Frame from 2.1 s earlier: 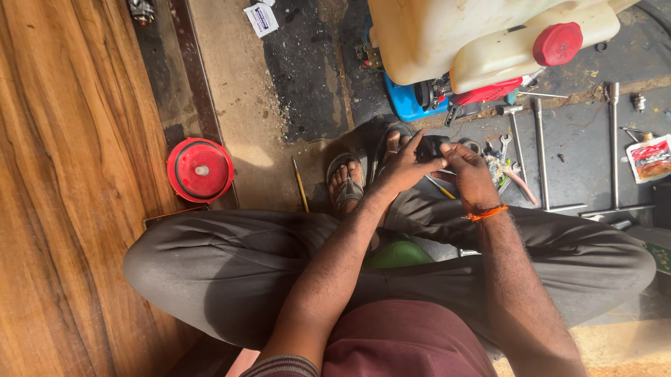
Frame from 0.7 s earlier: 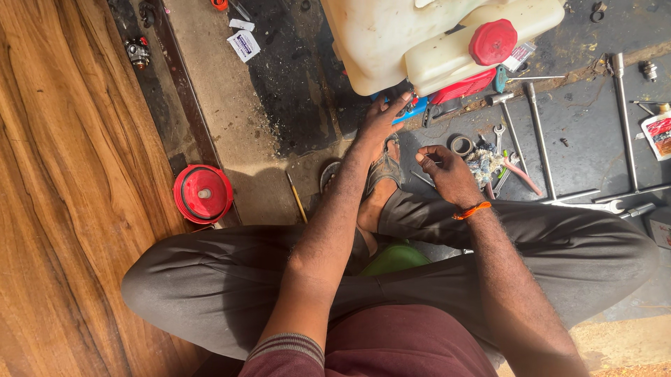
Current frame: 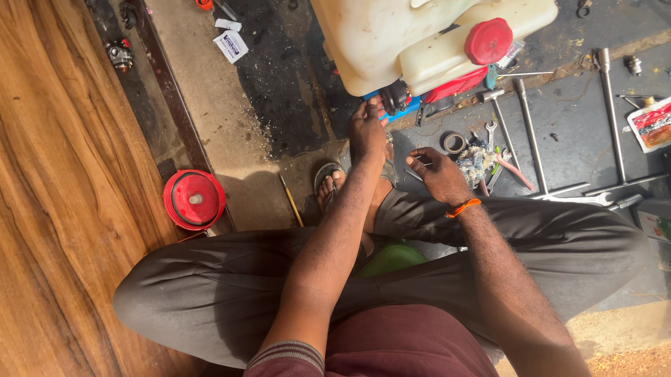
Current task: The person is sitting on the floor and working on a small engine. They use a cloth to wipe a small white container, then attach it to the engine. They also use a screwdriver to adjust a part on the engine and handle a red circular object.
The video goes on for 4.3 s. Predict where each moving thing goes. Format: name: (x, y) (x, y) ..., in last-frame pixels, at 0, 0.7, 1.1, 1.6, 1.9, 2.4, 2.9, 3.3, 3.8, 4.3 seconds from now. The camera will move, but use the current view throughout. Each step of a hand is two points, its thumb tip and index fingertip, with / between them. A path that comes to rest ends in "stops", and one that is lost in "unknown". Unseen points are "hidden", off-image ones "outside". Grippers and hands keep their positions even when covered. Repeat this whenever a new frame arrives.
green and yellow screwdriver: (416, 177) (416, 177) (416, 177) (416, 177) (416, 177) (416, 177) (416, 177) (428, 185) (421, 184) (420, 184)
right hand: (408, 162)/(414, 155) (406, 163)/(413, 157) (405, 164)/(412, 157) (404, 164)/(412, 158) (405, 164)/(412, 159) (405, 164)/(411, 158) (453, 137)/(455, 138) (425, 173)/(438, 165) (439, 183)/(442, 182) (437, 184)/(439, 182)

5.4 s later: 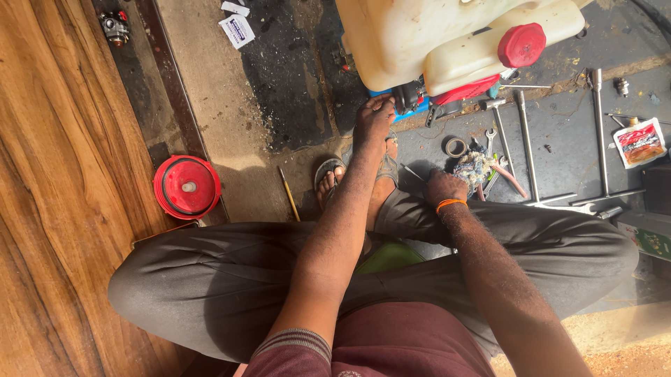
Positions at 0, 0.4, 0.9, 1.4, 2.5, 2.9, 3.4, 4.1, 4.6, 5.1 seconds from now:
green and yellow screwdriver: (419, 178) (419, 175) (420, 175) (431, 167) (337, 192) (343, 192) (354, 207) (323, 180) (327, 123) (340, 119)
left hand: (392, 95)/(395, 93) (391, 94)/(395, 97) (391, 95)/(394, 98) (390, 95)/(395, 96) (319, 195)/(335, 177) (326, 190)/(337, 176) (342, 203)/(346, 203) (315, 177)/(317, 172) (316, 130)/(314, 124) (326, 127)/(326, 124)
right hand: (430, 185)/(433, 179) (427, 185)/(433, 178) (431, 182)/(435, 176) (434, 178)/(445, 173) (410, 206)/(398, 178) (408, 213)/(388, 184) (380, 215)/(385, 205) (355, 184)/(355, 170) (372, 105)/(362, 105) (383, 103)/(375, 106)

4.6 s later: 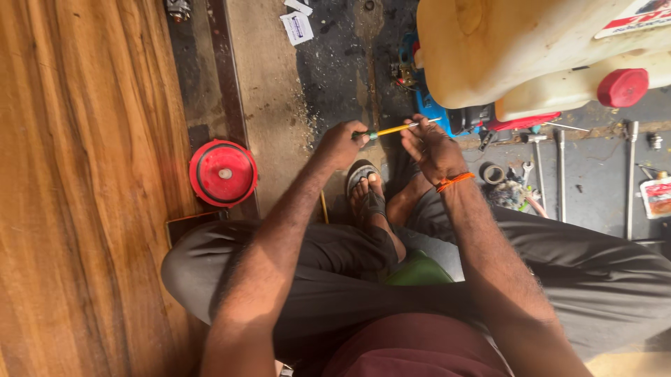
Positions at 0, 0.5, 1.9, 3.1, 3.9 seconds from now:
green and yellow screwdriver: (386, 132) (394, 132) (390, 130) (393, 131) (398, 139)
left hand: (368, 137)/(365, 131) (375, 136)/(374, 133) (359, 135)/(358, 138) (355, 126)/(363, 146) (372, 139)/(372, 150)

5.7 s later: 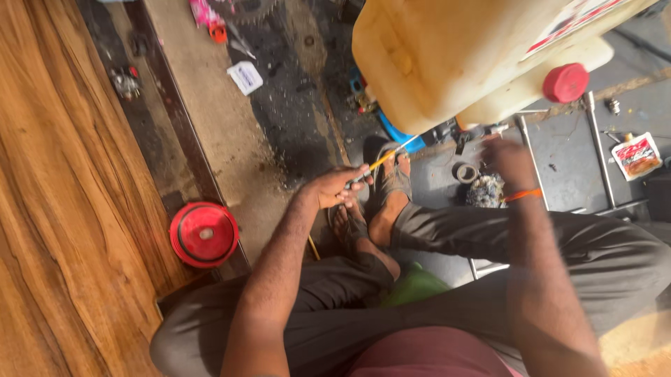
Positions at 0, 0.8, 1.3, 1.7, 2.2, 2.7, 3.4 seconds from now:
green and yellow screwdriver: (379, 162) (381, 161) (380, 158) (381, 157) (380, 160) (380, 162) (521, 168)
left hand: (363, 167)/(368, 184) (372, 168)/(373, 171) (376, 164)/(373, 161) (376, 162)/(372, 156) (375, 163)/(376, 169) (380, 170)/(371, 163) (435, 128)/(411, 117)
right hand: (477, 152)/(471, 140) (505, 97)/(502, 92) (493, 101)/(499, 95) (507, 97)/(506, 90) (495, 102)/(499, 99) (505, 96)/(513, 85) (531, 144)/(523, 143)

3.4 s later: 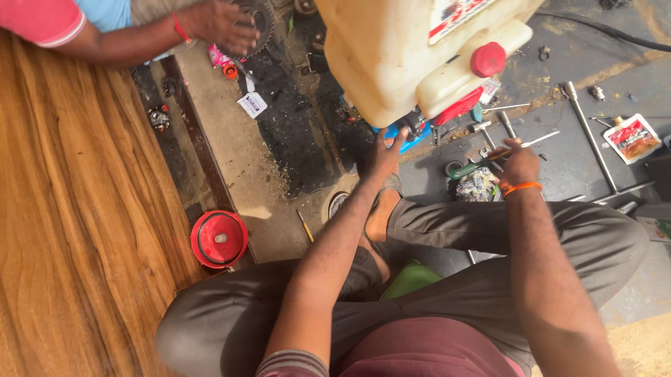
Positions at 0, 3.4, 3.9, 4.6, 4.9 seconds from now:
green and yellow screwdriver: (497, 157) (516, 167) stops
right hand: (508, 136)/(502, 136) (476, 116)/(453, 130) (427, 193)/(442, 189) (454, 233)/(460, 229) (470, 226)/(480, 225)

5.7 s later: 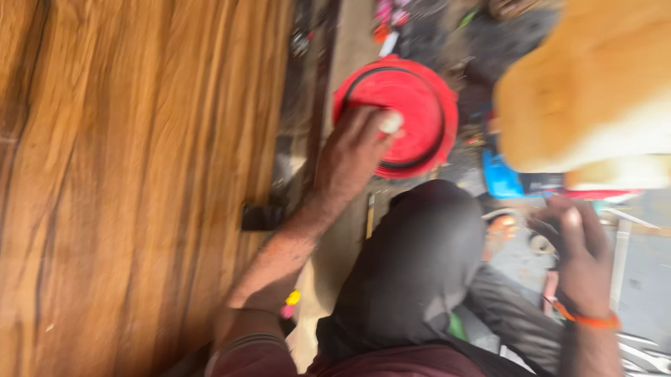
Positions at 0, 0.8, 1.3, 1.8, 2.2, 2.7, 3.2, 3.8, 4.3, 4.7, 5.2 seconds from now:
large round red tank lid: (396, 117) (552, 197) (565, 199) (518, 192) (517, 201) (570, 194) (537, 212) (523, 218) (546, 226) (537, 225) (535, 228)
small white vent cap: (390, 123) (546, 208) (562, 211) (560, 202) (559, 197) (557, 191) (562, 207) (569, 228) (588, 219) (537, 207) (532, 204)
left hand: (393, 140)/(385, 123) (517, 207)/(536, 184) (524, 211)/(544, 191) (473, 209)/(470, 180) (453, 212)/(452, 181) (513, 163)/(485, 116) (503, 155)/(500, 150) (495, 162)/(489, 160) (518, 201)/(535, 180) (529, 222)/(534, 188) (525, 223)/(526, 191)
right hand: (566, 215)/(547, 200) (602, 199)/(572, 172) (605, 199)/(577, 176) (546, 235)/(561, 243) (521, 250)/(522, 259) (607, 202)/(594, 178) (506, 171)/(566, 123) (583, 196)/(586, 171) (578, 227)/(576, 210) (546, 217)/(553, 200) (544, 216)/(553, 197)

